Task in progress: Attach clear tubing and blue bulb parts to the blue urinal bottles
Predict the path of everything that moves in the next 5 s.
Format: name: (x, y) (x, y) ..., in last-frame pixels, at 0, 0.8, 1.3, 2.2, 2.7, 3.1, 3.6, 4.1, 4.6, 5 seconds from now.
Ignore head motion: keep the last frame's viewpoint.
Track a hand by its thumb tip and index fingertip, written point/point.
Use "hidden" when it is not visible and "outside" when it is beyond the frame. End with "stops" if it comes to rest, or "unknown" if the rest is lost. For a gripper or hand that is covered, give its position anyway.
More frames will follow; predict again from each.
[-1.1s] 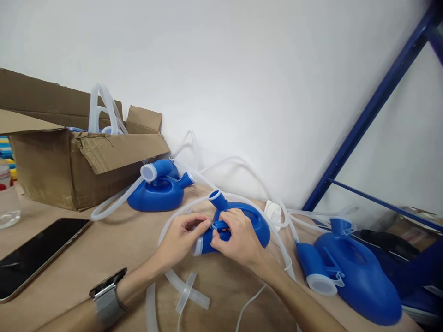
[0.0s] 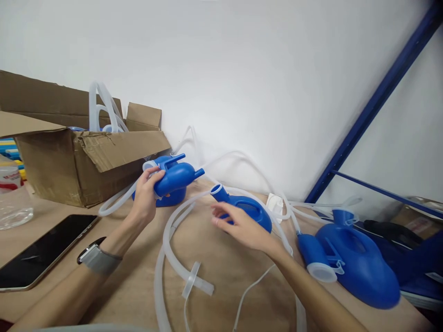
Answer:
blue bulb receiver with handle and white lid: (174, 177) (175, 192) (166, 191) (170, 199) (174, 201) (175, 202) (179, 205) (167, 194) (169, 197) (171, 200)
clear tubing with screw cap: (167, 242) (187, 249) (215, 246) (221, 255) (220, 255) (219, 257) (218, 258) (199, 244) (200, 244) (200, 251)
left hand: (169, 172)/(166, 170) (169, 183)/(165, 181) (157, 178)/(159, 172) (163, 184)/(167, 179) (167, 186)/(170, 182) (167, 188)/(170, 187) (171, 191)/(174, 190) (157, 181)/(161, 177) (159, 182)/(163, 180) (165, 185)/(169, 183)
right hand: (212, 223)/(208, 206) (184, 230)/(182, 220) (203, 224)/(195, 201) (195, 219)/(192, 210) (195, 213)/(194, 216) (196, 211)/(191, 211) (196, 214)/(193, 220) (201, 208)/(197, 203) (199, 215)/(198, 214) (198, 215)/(195, 215)

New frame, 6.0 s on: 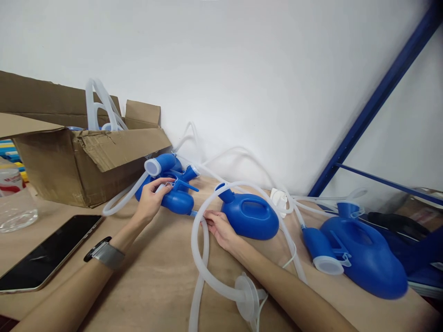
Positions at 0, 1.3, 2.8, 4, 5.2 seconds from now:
blue bulb receiver with handle and white lid: (177, 202) (183, 210) stops
clear tubing with screw cap: (206, 249) (207, 255) (209, 257) (216, 252) (208, 255)
left hand: (172, 184)/(175, 181) (179, 190)/(181, 190) (180, 191)/(181, 190) (176, 192)/(174, 196) (182, 191)/(178, 191)
right hand: (202, 213)/(203, 214) (197, 218)/(200, 214) (197, 213)/(200, 217) (200, 212)/(198, 212) (199, 218)/(199, 226)

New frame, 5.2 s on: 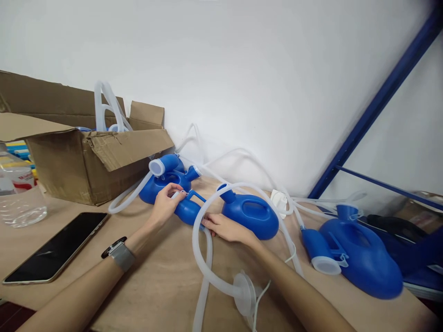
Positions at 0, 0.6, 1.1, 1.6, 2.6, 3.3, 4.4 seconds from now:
clear tubing with screw cap: (209, 254) (205, 266) (195, 269) (207, 262) (198, 163) (200, 172) (188, 181)
left hand: (186, 191)/(181, 191) (183, 194)/(182, 197) (193, 212)/(201, 202) (199, 239)/(218, 226) (213, 180)/(213, 177) (224, 186)/(222, 192) (227, 205)/(217, 188)
right hand: (201, 218)/(201, 226) (259, 322)/(233, 269) outside/(223, 281) (236, 229)/(225, 215) (284, 224)/(253, 200) (241, 203)/(240, 198) (240, 204)/(241, 197)

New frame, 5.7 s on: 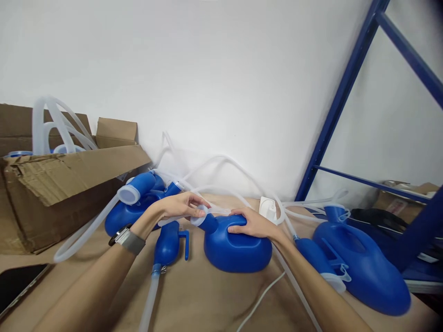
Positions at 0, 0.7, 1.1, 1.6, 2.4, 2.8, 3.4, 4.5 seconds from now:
clear tubing with screw cap: (170, 219) (179, 221) (174, 226) (173, 229) (166, 230) (215, 202) (159, 211) (158, 312)
blue urinal bottle: (237, 243) (238, 246) (239, 248) (238, 247) (239, 248) (237, 249) (237, 254) (248, 226)
left hand: (209, 216)/(212, 210) (209, 208)/(209, 216) (204, 213)/(205, 218) (203, 218)/(204, 219) (203, 230)/(212, 212) (222, 217)/(222, 217) (210, 218)/(209, 222) (188, 174)/(181, 160)
right hand: (226, 229)/(225, 218) (227, 232)/(226, 224) (227, 234)/(225, 222) (227, 233)/(224, 221) (227, 234)/(225, 220) (225, 226)/(224, 223) (214, 223)/(226, 227) (249, 189)/(244, 187)

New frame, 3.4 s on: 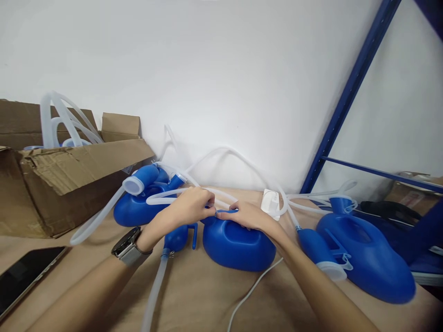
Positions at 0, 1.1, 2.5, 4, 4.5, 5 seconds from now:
blue bulb receiver with handle and white lid: (176, 239) (176, 239) (213, 217) (179, 66) (234, 128) (242, 153)
clear tubing with screw cap: (159, 198) (160, 287) (153, 264) (170, 256) (155, 289) (183, 273)
blue urinal bottle: (238, 242) (248, 214) (256, 167) (232, 173) (204, 174) (226, 183)
left hand: (211, 208)/(210, 211) (186, 163)/(181, 150) (192, 229)/(211, 195) (142, 131)/(127, 121) (193, 171)/(201, 151) (184, 214)/(196, 181)
right hand: (215, 213)/(228, 217) (249, 178)/(245, 177) (324, 152)/(286, 146) (247, 185)/(238, 165) (237, 141)/(223, 154) (249, 157)/(243, 171)

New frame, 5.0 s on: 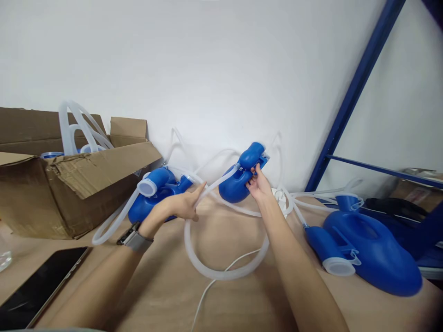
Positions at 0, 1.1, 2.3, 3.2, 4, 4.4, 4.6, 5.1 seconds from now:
blue bulb receiver with handle and white lid: (252, 155) (232, 169) (234, 170) (219, 182) stops
clear tubing with screw cap: (204, 270) (169, 193) (159, 184) (198, 180) (206, 190) (197, 187) stops
blue urinal bottle: (235, 184) (233, 196) stops
blue urinal bottle: (372, 251) (372, 251) (372, 251) (372, 251) (339, 247) (333, 264) stops
blue bulb receiver with handle and white lid: (327, 250) (327, 250) (327, 250) (327, 250) (288, 229) (288, 230) (279, 230) (228, 232)
clear tubing with screw cap: (317, 196) (317, 196) (317, 196) (317, 196) (325, 201) (418, 198) (394, 199) (399, 205)
left hand: (197, 215)/(207, 183) (235, 211)/(228, 211) (208, 197)/(210, 198) (188, 172)/(198, 152) (197, 186)/(209, 184) (220, 211)/(225, 212) (208, 203)/(216, 202) (216, 223)/(229, 219)
right hand: (257, 158)/(251, 172) (140, 288)/(153, 228) (154, 257)/(143, 228) unknown

